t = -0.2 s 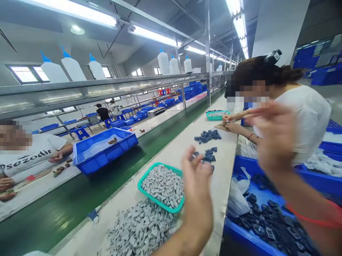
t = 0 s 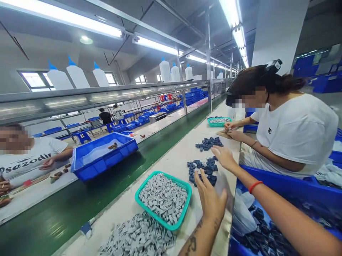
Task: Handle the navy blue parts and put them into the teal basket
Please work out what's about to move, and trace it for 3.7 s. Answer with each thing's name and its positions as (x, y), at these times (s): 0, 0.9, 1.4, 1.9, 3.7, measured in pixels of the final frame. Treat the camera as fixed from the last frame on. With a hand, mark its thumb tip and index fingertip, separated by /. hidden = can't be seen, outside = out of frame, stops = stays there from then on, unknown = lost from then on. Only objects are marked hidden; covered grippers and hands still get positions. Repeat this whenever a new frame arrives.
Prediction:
handful of navy blue parts: (203, 175) (196, 178) outside hidden hidden
left hand: (224, 190)/(203, 169) (197, 181)/(196, 174) unknown
right hand: (210, 152)/(212, 148) (196, 171)/(195, 174) unknown

